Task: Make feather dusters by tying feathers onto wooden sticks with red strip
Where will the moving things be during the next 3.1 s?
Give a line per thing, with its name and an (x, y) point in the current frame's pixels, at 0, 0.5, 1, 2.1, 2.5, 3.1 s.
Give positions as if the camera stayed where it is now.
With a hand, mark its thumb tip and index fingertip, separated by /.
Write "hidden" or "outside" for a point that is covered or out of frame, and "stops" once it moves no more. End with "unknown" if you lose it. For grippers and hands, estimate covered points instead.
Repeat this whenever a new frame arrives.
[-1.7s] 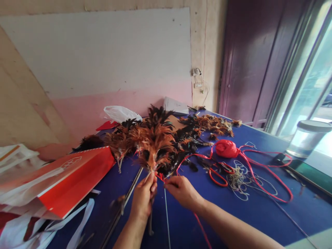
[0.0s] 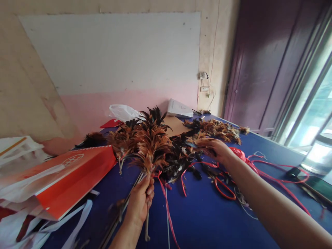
feather duster on a wooden stick: (151, 147) (151, 148) (150, 148) (165, 146) (166, 145) (172, 145)
red tying strip: (168, 207) (168, 216) (168, 217) (176, 221) (178, 220) (186, 226)
brown and black feather tuft: hidden (166, 188) (167, 180) (160, 166) (161, 166) (162, 162)
left hand: (151, 174)/(154, 180) (152, 176)/(155, 178) (151, 176)/(155, 179) (161, 180)/(163, 187) (162, 181)/(163, 186) (160, 183)/(163, 191)
right hand: (202, 143)/(198, 142) (191, 170)/(188, 170) (178, 181)/(176, 183) (163, 177)/(167, 184) (162, 176)/(165, 183) (164, 178)/(166, 187)

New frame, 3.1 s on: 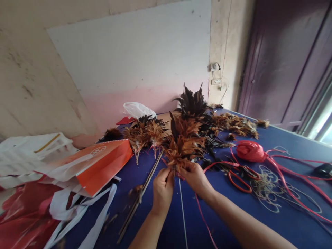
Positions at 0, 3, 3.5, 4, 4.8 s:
red tying strip: (200, 209) (222, 214) (215, 230) (210, 229) (213, 222)
left hand: (175, 171)/(177, 178) (183, 168)/(185, 173) (176, 169)/(178, 172) (178, 171)/(179, 177) (180, 172)/(180, 167)

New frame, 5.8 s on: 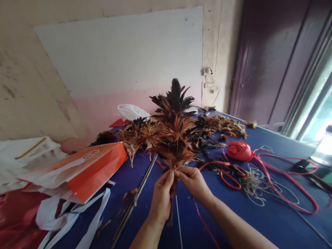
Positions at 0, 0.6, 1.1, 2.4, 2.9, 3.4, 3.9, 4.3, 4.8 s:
feather duster on a wooden stick: (174, 135) (151, 139) (156, 138) (159, 139) (161, 137) (169, 136) (169, 136) (171, 135) (164, 136)
red tying strip: (200, 214) (197, 194) (187, 193) (185, 207) (197, 207) (199, 210) (194, 207) (191, 207) (199, 209)
golden brown feather tuft: hidden hidden (196, 145) (168, 156) (172, 154) (174, 155) (174, 155) (176, 154) hidden
left hand: (174, 173)/(176, 171) (159, 168)/(161, 168) (160, 168)/(162, 167) (166, 171)/(168, 169) (167, 171)/(168, 171) (168, 172)/(172, 170) (169, 171)/(172, 171) (168, 171)/(172, 172) (164, 169)/(168, 170)
right hand: (175, 171)/(172, 177) (190, 164)/(193, 172) (198, 150)/(200, 151) (169, 172)/(170, 177) (174, 171)/(176, 176) (175, 174)/(174, 177) (173, 170)/(173, 174) (173, 172)/(171, 172) (170, 173)/(172, 179)

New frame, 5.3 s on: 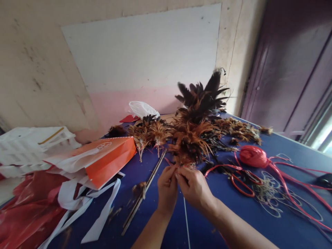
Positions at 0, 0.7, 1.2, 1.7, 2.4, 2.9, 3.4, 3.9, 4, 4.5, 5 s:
feather duster on a wooden stick: (191, 133) (182, 131) (198, 136) (197, 136) (198, 136) (191, 135) (175, 131) (173, 135) (173, 132) (145, 129) (149, 132)
red tying strip: (220, 234) (220, 231) (219, 229) (205, 217) (199, 209) (204, 213) (198, 203) (196, 201) (196, 201) (198, 203) (179, 192)
left hand: (179, 172)/(183, 171) (171, 167)/(175, 164) (180, 175)/(182, 165) (173, 171)/(176, 159) (179, 167)/(179, 168) (179, 167)/(182, 174) (174, 164)/(175, 164) (173, 165)/(173, 164) (172, 164)/(173, 163) (152, 158)/(152, 158) (156, 161)/(157, 160)
right hand: (179, 174)/(181, 183) (180, 170)/(178, 174) (175, 170)/(174, 177) (178, 167)/(177, 170) (181, 164)/(180, 168) (181, 166)/(179, 166) (182, 166)/(179, 171) (184, 167)/(182, 171) (184, 167)/(182, 171) (173, 180)/(170, 186) (196, 151)/(193, 152)

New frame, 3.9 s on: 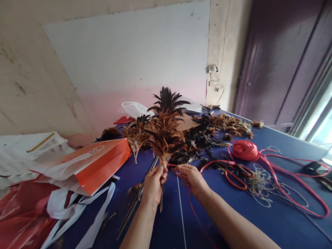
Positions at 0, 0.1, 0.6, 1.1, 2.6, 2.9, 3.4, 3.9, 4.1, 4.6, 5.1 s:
feather duster on a wooden stick: (165, 135) (165, 132) (136, 131) (141, 133) (147, 135) (148, 135) (155, 133) (160, 131) (163, 131) (167, 130) (161, 132)
red tying strip: (190, 199) (190, 199) (192, 201) (174, 191) (180, 195) (180, 196) (185, 200) (185, 200) (184, 199) (185, 198) (188, 205)
dark feather tuft: hidden hidden hidden hidden (192, 159) (192, 160) (176, 152) (167, 151) (167, 152) (167, 152) (163, 152)
left hand: (166, 165)/(166, 164) (165, 165)/(166, 163) (144, 160)/(145, 160) (150, 162)/(150, 161) (155, 163)/(155, 161) (154, 163)/(156, 162) (159, 164)/(160, 163) (161, 164)/(164, 165) (162, 165)/(165, 170) (167, 166)/(169, 169) (162, 166)/(164, 166)
right hand: (178, 166)/(176, 170) (177, 166)/(176, 170) (167, 181)/(163, 187) (190, 149)/(188, 150) (200, 158)/(199, 159) (199, 159)/(198, 159) (171, 161)/(175, 163) (163, 162)/(165, 164) (163, 163)/(168, 165) (165, 161)/(172, 166) (164, 167)/(166, 165)

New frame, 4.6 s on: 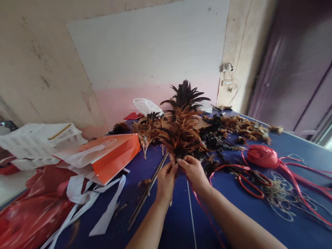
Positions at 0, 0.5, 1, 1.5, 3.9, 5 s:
feather duster on a wooden stick: (181, 128) (175, 130) (199, 141) (224, 144) (187, 135) (172, 132)
red tying strip: (197, 199) (201, 206) (210, 208) (227, 204) (192, 176) (212, 205)
left hand: (179, 164)/(180, 167) (174, 163)/(175, 164) (177, 169)/(182, 165) (187, 176)/(191, 173) (183, 168)/(184, 171) (174, 163)/(174, 163)
right hand: (178, 159)/(184, 164) (177, 164)/(177, 163) (181, 165)/(180, 174) (183, 156)/(187, 162) unknown

